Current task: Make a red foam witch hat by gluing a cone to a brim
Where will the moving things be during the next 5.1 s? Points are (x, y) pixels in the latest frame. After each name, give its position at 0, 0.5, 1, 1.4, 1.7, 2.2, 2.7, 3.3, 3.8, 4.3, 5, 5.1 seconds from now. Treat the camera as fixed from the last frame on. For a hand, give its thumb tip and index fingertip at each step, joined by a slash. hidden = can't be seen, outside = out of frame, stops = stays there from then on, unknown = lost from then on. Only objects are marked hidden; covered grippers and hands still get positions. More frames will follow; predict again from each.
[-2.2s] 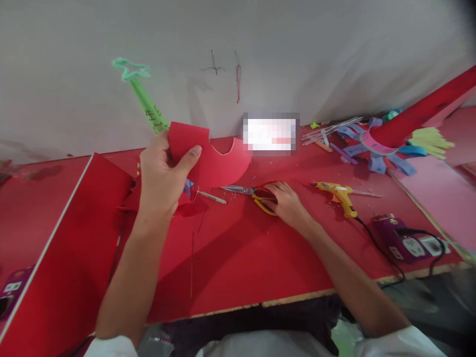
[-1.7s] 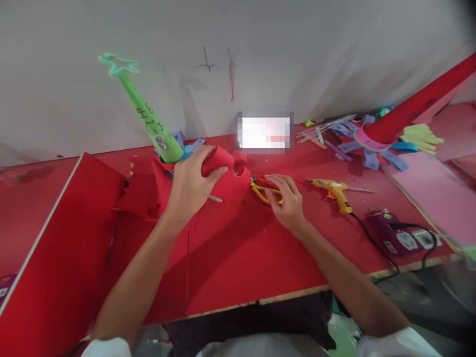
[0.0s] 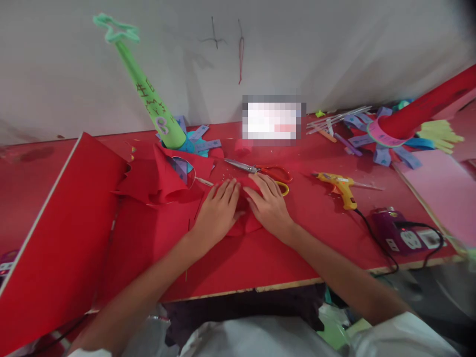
red foam ring brim: (241, 210) (230, 212) (232, 211) (238, 215) (238, 215) (231, 215) (235, 210) (227, 201) (233, 197) (227, 196) (230, 199) (229, 200)
red foam cone: (168, 175) (168, 175) (167, 177) (165, 184) (213, 184) (271, 184) (273, 183) (272, 179) (269, 178) (276, 176) (283, 178) (282, 179)
left hand: (239, 208)/(240, 187) (164, 165)/(160, 154) (173, 175)/(143, 155) (162, 177)/(146, 163) (216, 189)/(200, 158) (220, 188)/(213, 185) (214, 194)/(211, 197) (200, 181)/(220, 185) (230, 207)/(231, 189) (235, 207)/(239, 195) (237, 211)/(238, 197) (238, 212)/(240, 192)
right hand: (251, 197)/(240, 189) (240, 208)/(230, 197) (245, 203)/(234, 194) (251, 195)/(242, 191) (247, 195)/(238, 179) (262, 185)/(258, 176) (265, 182)/(265, 179) (255, 184)/(260, 189) (254, 186)/(257, 183) (243, 198)/(247, 183) stops

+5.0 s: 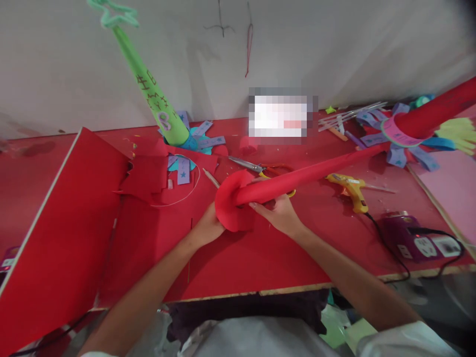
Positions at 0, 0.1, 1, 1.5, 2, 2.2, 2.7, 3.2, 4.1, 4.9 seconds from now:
red foam ring brim: (235, 200) (234, 202) (229, 198) (231, 195) (243, 189) (237, 192) (250, 198) (256, 188) (247, 199) (246, 202)
red foam cone: (293, 180) (293, 182) (293, 189) (293, 205) (296, 198) (293, 195) (286, 187) (287, 184) (285, 191) (286, 197)
left hand: (242, 213)/(243, 197) (243, 214)/(245, 193) (240, 209)/(241, 196) (243, 214)/(238, 189) (235, 208)/(235, 182) (240, 209)/(231, 177) (241, 209)/(240, 186) (241, 207)/(235, 197) (237, 209)/(238, 191) (239, 206)/(233, 197)
right hand: (247, 202)/(251, 185) (247, 203)/(251, 185) (245, 205)/(247, 191) (247, 210)/(246, 187) (253, 205)/(247, 180) (253, 205)/(248, 179) (260, 200)/(251, 183) unknown

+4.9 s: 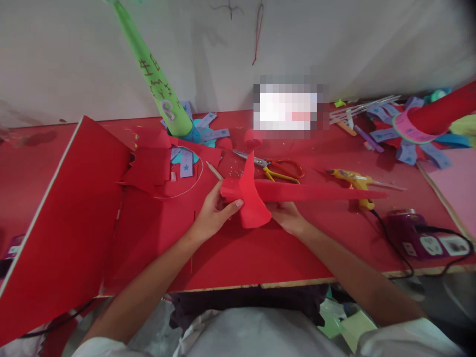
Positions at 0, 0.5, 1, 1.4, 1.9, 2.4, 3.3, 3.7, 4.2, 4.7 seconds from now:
red foam ring brim: (251, 195) (250, 190) (239, 199) (245, 186) (244, 186) (242, 198) (243, 205) (247, 210) stops
red foam cone: (292, 191) (292, 192) (291, 185) (292, 181) (278, 178) (275, 178) (276, 182) (273, 183) stops
left hand: (243, 200)/(237, 191) (238, 193)/(235, 193) (236, 192)/(232, 190) (232, 192)/(234, 185) (247, 203)/(245, 203) (246, 203)/(241, 195) (226, 192)/(233, 181) (247, 212)/(250, 190) (235, 193)/(234, 173) (234, 195)/(237, 182)

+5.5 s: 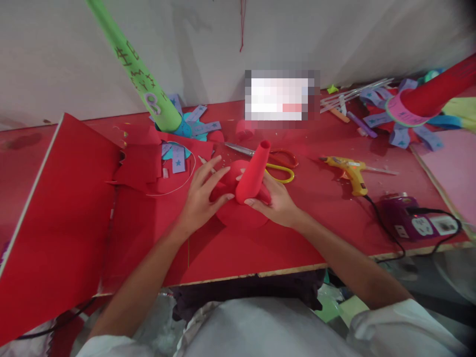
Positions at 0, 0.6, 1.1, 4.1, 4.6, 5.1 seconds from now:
red foam ring brim: (241, 200) (239, 208) (238, 210) (260, 197) (242, 178) (240, 172)
red foam cone: (253, 175) (253, 183) (256, 186) hidden (239, 193) (239, 192)
left hand: (235, 196)/(231, 169) (244, 213)/(240, 178) (244, 214)/(242, 183) (236, 205)/(220, 170) (220, 190)/(197, 159) (220, 193)/(199, 170)
right hand: (242, 202)/(240, 175) (240, 210)/(236, 182) (239, 212)/(234, 181) unknown

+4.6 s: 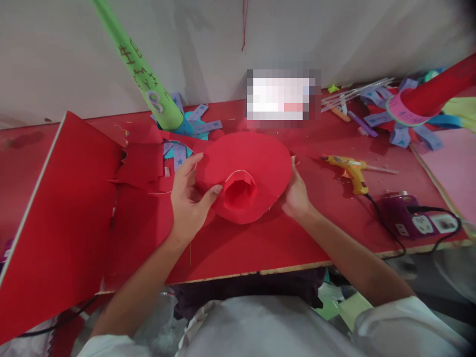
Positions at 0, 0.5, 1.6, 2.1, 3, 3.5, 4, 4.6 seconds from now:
red foam ring brim: (244, 177) (242, 170) (245, 173) (241, 174) (246, 180) (239, 176) (242, 178) (239, 187)
red foam cone: (240, 191) (242, 190) (236, 193) (237, 195) (242, 198) (239, 196) (243, 194) (238, 162)
left hand: (222, 187)/(200, 157) (223, 191)/(202, 168) (244, 203)/(220, 173) (226, 187)/(204, 169) (231, 190)/(224, 185) (229, 185)/(210, 168) (230, 190)/(210, 163) (237, 196)/(215, 165)
right hand: (286, 163)/(261, 167) (248, 199)/(288, 141) (256, 189)/(259, 183) (256, 189)/(267, 171) (256, 186)/(268, 160) (254, 190)/(260, 167) (255, 184)/(261, 168) (249, 194)/(252, 190)

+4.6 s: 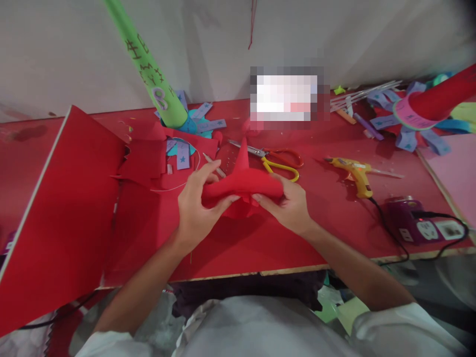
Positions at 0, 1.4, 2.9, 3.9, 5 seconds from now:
red foam ring brim: (243, 186) (240, 180) (241, 185) (250, 173) (246, 177)
red foam cone: (242, 161) (237, 190) (240, 201) (247, 188) (243, 190)
left hand: (241, 195)/(220, 163) (225, 180)/(216, 167) (236, 189)/(225, 172) (233, 189)/(209, 157) (227, 186)/(210, 161)
right hand: (253, 193)/(256, 189) (254, 190)/(261, 159) (246, 192)/(280, 148) (260, 179)/(263, 174) (256, 185)/(260, 180)

